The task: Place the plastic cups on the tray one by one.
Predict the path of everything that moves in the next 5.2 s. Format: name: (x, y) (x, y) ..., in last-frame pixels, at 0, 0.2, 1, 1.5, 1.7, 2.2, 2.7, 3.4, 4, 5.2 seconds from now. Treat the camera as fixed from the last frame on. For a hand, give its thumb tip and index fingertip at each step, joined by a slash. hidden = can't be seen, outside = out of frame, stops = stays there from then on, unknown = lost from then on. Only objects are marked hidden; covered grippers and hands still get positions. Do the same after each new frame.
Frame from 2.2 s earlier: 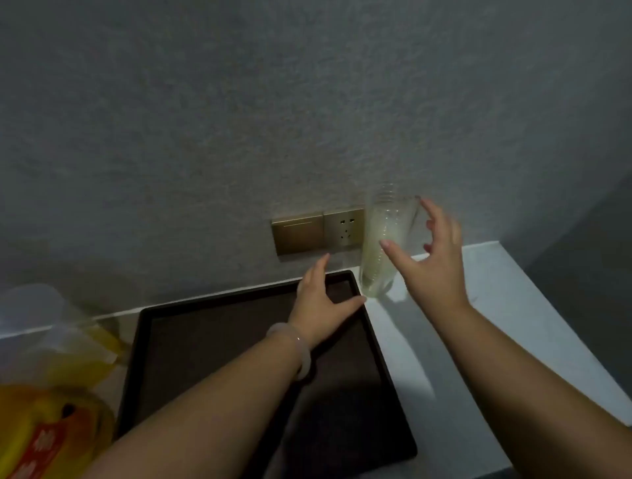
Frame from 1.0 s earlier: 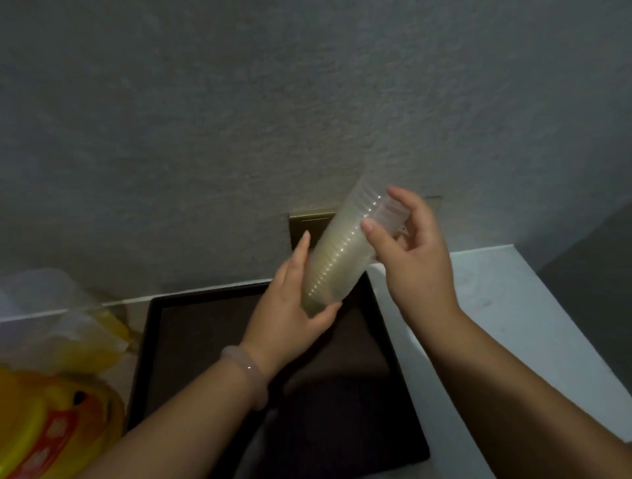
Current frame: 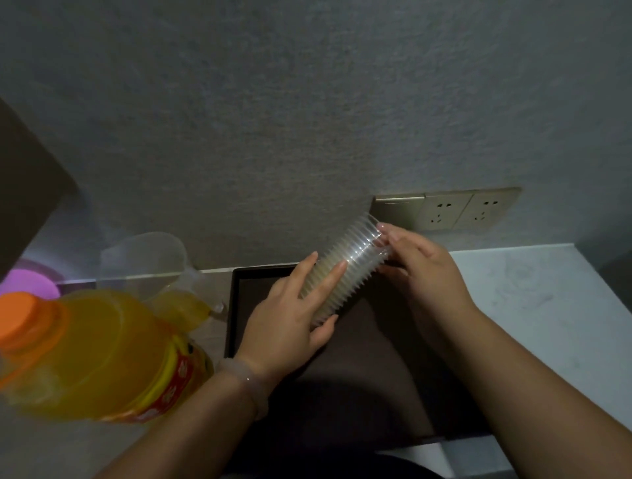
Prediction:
stack of clear plastic cups: (343, 269) (341, 265) (356, 261) (344, 269) (340, 270) (347, 264) (334, 266) (348, 288) (341, 292) (321, 289)
clear plastic cup: hidden hidden hidden (375, 214) (381, 212) (368, 227) (406, 190) (411, 274) (415, 269) (416, 268)
left hand: (335, 320)/(340, 258) (340, 319)/(340, 253) (368, 309)/(364, 240) (354, 312)/(351, 242) (348, 312)/(345, 244) (355, 314)/(358, 245) (339, 315)/(339, 251) (347, 325)/(359, 273) (341, 331)/(349, 278) (327, 327)/(330, 268)
right hand: (387, 233)/(368, 234) (383, 231)/(366, 244) (386, 236)/(374, 245) (393, 207)/(378, 216) (405, 199)/(389, 210) (377, 234)/(387, 249) (421, 185)/(421, 201) (403, 279)/(418, 250) (408, 275)/(418, 247) (406, 226)/(399, 229)

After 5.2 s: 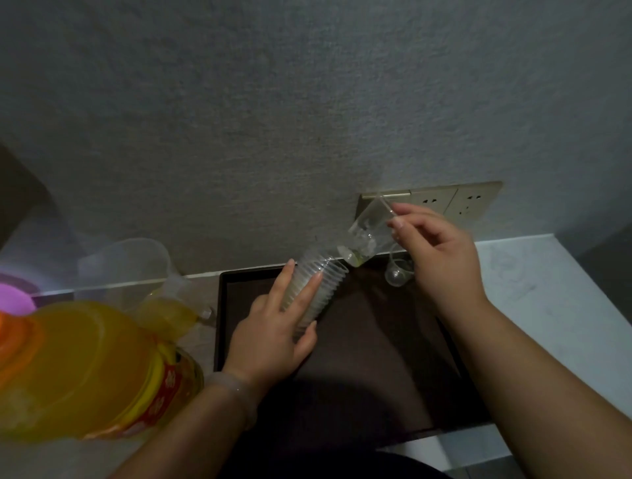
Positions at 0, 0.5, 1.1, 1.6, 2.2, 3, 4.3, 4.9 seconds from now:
stack of clear plastic cups: (311, 290) (308, 293) (307, 293) (310, 294) (305, 300) (282, 316) (275, 314) (281, 324)
clear plastic cup: (369, 232) (375, 236) (368, 269) (372, 270) (374, 263) stops
clear plastic cup: hidden hidden hidden hidden hidden hidden (324, 277) (265, 311)
left hand: (318, 328)/(319, 268) (315, 333)/(316, 272) (312, 334)/(312, 274) (313, 337)/(314, 275) (310, 343)/(310, 279) (296, 353)/(280, 284) (288, 352)/(274, 280) (295, 364)/(282, 289)
right hand: (394, 223)/(387, 226) (380, 247)/(376, 248) (364, 273)/(365, 270) (367, 272)/(366, 270) (321, 264)/(320, 277) (294, 283)/(288, 292) (341, 295)/(333, 278) (291, 284)/(293, 295)

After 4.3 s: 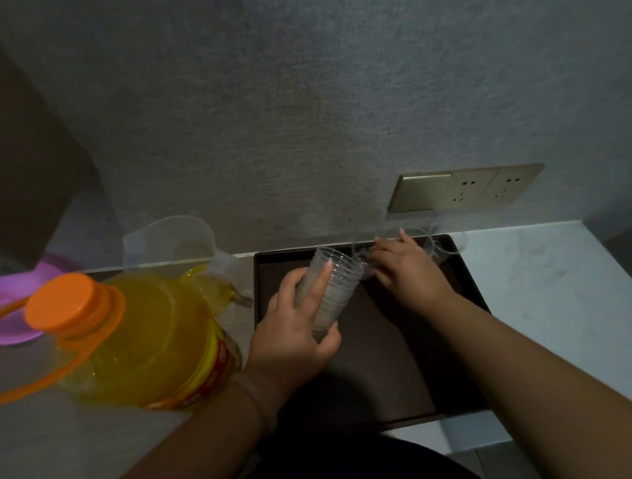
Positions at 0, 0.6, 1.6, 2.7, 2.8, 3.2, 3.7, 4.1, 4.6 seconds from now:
stack of clear plastic cups: (329, 290) (335, 300) (321, 316) (305, 298) (303, 296) (307, 317) (311, 334) (309, 332) (299, 357)
clear plastic cup: (368, 257) (334, 283) stops
clear plastic cup: hidden hidden (331, 242) hidden hidden hidden (320, 264) stops
clear plastic cup: hidden hidden hidden hidden hidden (331, 225) (322, 240) (295, 235) (293, 264)
left hand: (340, 327)/(329, 256) (347, 339)/(339, 265) (333, 349)/(311, 279) (318, 322)/(283, 254) (314, 322)/(282, 257) (323, 343)/(290, 272) (324, 363)/(286, 297) (319, 366)/(305, 285) (305, 390)/(313, 317)
right hand: (378, 276)/(370, 259) (345, 260)/(347, 272) (347, 272)/(342, 270) (303, 268)/(302, 275) (303, 265)/(300, 271) (326, 217)/(334, 177) (303, 245)/(300, 204) (292, 240)/(288, 199) (290, 282)/(274, 238)

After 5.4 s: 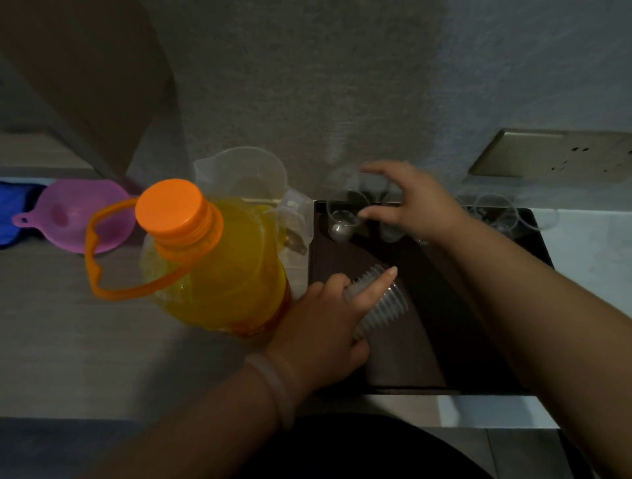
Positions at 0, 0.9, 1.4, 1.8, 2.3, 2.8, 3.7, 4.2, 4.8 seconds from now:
stack of clear plastic cups: (372, 304) (381, 299) (408, 297) (415, 296) (433, 295) (440, 300) (429, 298) (414, 292) (383, 294)
clear plastic cup: (492, 215) (492, 215) (494, 219) (496, 222) (499, 225) (494, 227) (489, 234) stops
clear plastic cup: (431, 227) (431, 227) (447, 223) (437, 223) stops
left hand: (371, 336)/(397, 264) (382, 334)/(408, 262) (405, 333)/(437, 261) (411, 335)/(442, 257) (427, 333)/(455, 255) (435, 338)/(466, 260) (425, 333)/(457, 261) (414, 322)/(430, 244) (388, 329)/(381, 242)
right hand: (361, 213)/(361, 164) (399, 220)/(402, 151) (434, 230)/(432, 170) (428, 233)/(426, 171) (481, 242)/(484, 175) (482, 235)/(478, 176) (437, 231)/(439, 172) (441, 214)/(453, 158) (400, 266)/(379, 239)

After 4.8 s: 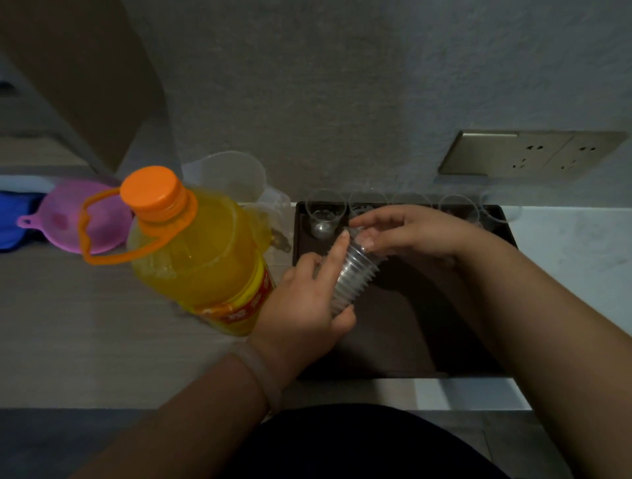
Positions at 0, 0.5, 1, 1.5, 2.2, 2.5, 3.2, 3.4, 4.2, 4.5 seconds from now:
stack of clear plastic cups: (348, 276) (325, 308) (316, 327) (324, 327) (336, 319) (345, 312) (344, 315) (343, 312) (364, 300) (384, 295)
clear plastic cup: hidden (350, 219) (327, 251) stops
clear plastic cup: hidden hidden hidden hidden hidden (366, 284) (375, 254) (374, 254) (372, 250) (372, 250)
left hand: (354, 307)/(344, 228) (324, 339)/(331, 260) (310, 361)/(328, 281) (316, 361)/(337, 284) (329, 349)/(327, 279) (342, 346)/(337, 270) (343, 346)/(334, 274) (342, 344)/(335, 271) (365, 328)/(355, 253) (384, 321)/(374, 250)
right hand: (363, 250)/(348, 229) (348, 229)/(348, 179) (325, 270)/(312, 219) (319, 269)/(309, 218) (350, 308)/(340, 285) (364, 290)/(362, 261) (368, 268)/(372, 212) (368, 267)/(372, 214) (379, 256)/(381, 242) (387, 273)/(386, 256)

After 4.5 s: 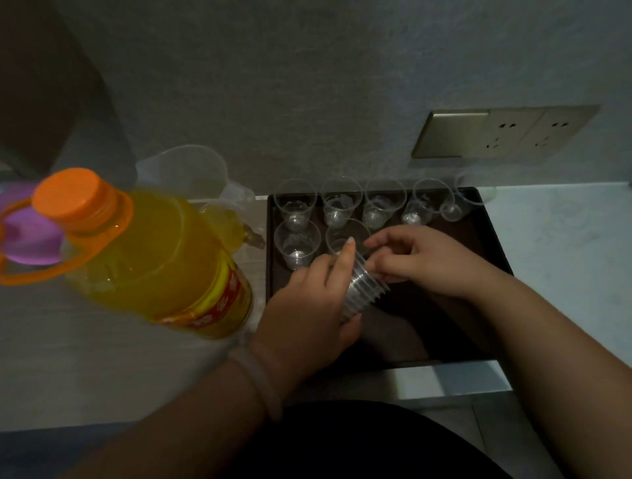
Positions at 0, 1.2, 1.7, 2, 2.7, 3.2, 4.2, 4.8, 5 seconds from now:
stack of clear plastic cups: (357, 289) (360, 307) (380, 301) (398, 297) (415, 295) (419, 297) (438, 290) (446, 289) (452, 292)
clear plastic cup: hidden hidden hidden hidden (493, 236) (453, 245) (467, 241) stops
clear plastic cup: hidden hidden hidden hidden hidden hidden hidden (532, 221) (509, 230)
left hand: (357, 316)/(345, 243) (366, 333)/(360, 249) (389, 331)/(374, 251) (403, 326)/(376, 255) (428, 320)/(399, 261) (427, 327)/(406, 261) (450, 315)/(422, 260) (459, 314)/(437, 256) (462, 314)/(451, 250)
right hand: (358, 266)/(358, 248) (386, 256)/(396, 213) (399, 251)/(405, 218) (422, 256)/(421, 228) (504, 223)/(508, 195) (441, 258)/(447, 199) (449, 275)/(434, 250) (538, 217)/(544, 184) (508, 237)/(511, 198)

